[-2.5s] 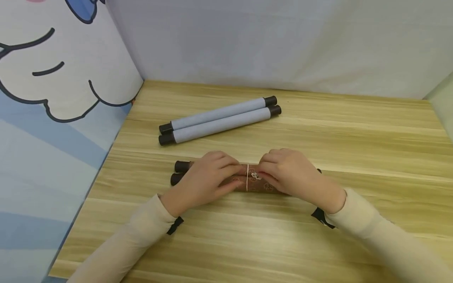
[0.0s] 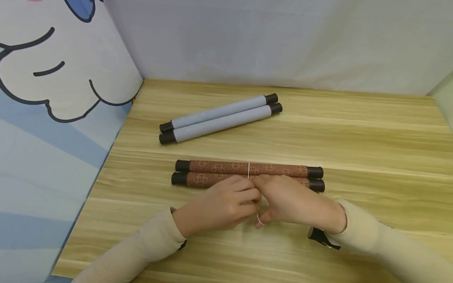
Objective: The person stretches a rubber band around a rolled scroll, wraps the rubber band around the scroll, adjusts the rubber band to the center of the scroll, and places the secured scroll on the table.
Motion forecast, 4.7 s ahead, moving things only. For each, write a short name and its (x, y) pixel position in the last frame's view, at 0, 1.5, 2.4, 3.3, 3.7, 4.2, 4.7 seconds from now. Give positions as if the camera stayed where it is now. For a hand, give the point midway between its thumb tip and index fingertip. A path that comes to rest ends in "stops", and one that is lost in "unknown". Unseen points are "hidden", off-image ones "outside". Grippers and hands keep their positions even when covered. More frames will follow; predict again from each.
white rubber band: (258, 215) (253, 212) (260, 192) (250, 206) (247, 213) (259, 203) (261, 195)
left hand: (253, 205) (237, 195) (246, 212) (238, 189) (244, 188) (230, 179) (227, 172)
right hand: (250, 205) (256, 234) (260, 194) (250, 220) (245, 229) (256, 212) (256, 205)

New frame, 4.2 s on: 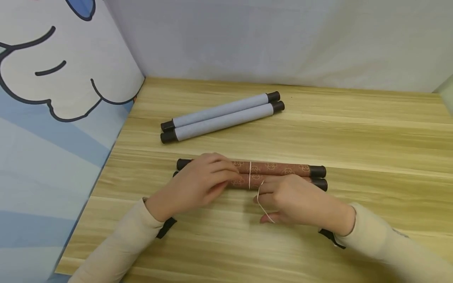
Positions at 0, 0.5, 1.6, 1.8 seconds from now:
white rubber band: (261, 203) (262, 194) (272, 184) (271, 179)
left hand: (232, 178) (228, 172) (210, 122) (209, 122)
right hand: (258, 211) (258, 204) (266, 190) (264, 184)

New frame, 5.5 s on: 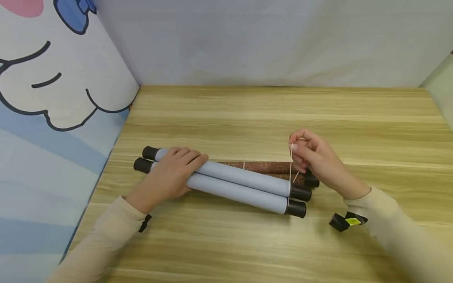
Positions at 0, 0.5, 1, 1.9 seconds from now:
light blue rolled scroll: (222, 181) (214, 178) (210, 167) (210, 168)
white rubber band: (292, 175) (285, 173) (281, 162) (290, 166)
left hand: (200, 170) (196, 168) (191, 163) (187, 163)
right hand: (283, 150) (282, 152) (263, 161) (272, 148)

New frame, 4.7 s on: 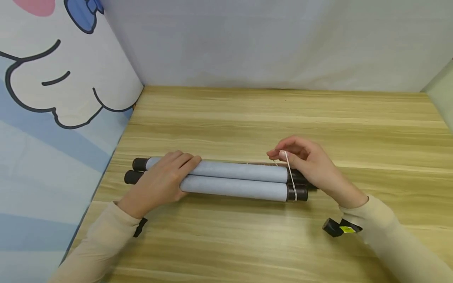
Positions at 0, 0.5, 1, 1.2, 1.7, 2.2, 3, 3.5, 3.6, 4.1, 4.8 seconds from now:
light blue rolled scroll: (217, 178) (212, 180) (209, 171) (209, 169) (208, 156) (199, 154) (213, 169) (223, 161) (223, 162) (236, 162) (240, 163)
white rubber band: (291, 175) (281, 190) (276, 169) (278, 167) (274, 140) (263, 139) (277, 169) (274, 162) (275, 162) (274, 163) (267, 164)
left hand: (196, 173) (196, 174) (191, 168) (191, 167) (187, 159) (182, 157) (195, 165) (203, 159) (203, 159) (213, 161) (218, 161)
right hand: (271, 153) (272, 161) (281, 162) (273, 171) (270, 171) (273, 179) (267, 168) (268, 163) (271, 162) (264, 164) (266, 164)

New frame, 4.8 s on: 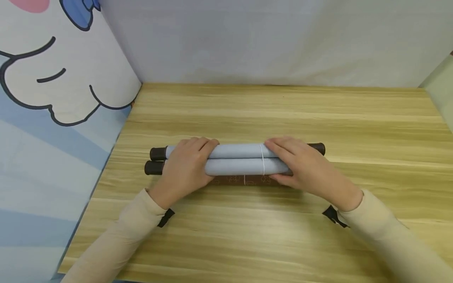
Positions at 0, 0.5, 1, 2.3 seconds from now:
light blue rolled scroll: (236, 159) (245, 162) (248, 161) (244, 145)
white rubber band: (263, 159) (256, 162) (252, 163) (246, 145)
left hand: (215, 157) (221, 160) (223, 158) (212, 146)
right hand: (262, 160) (250, 163) (243, 163) (266, 144)

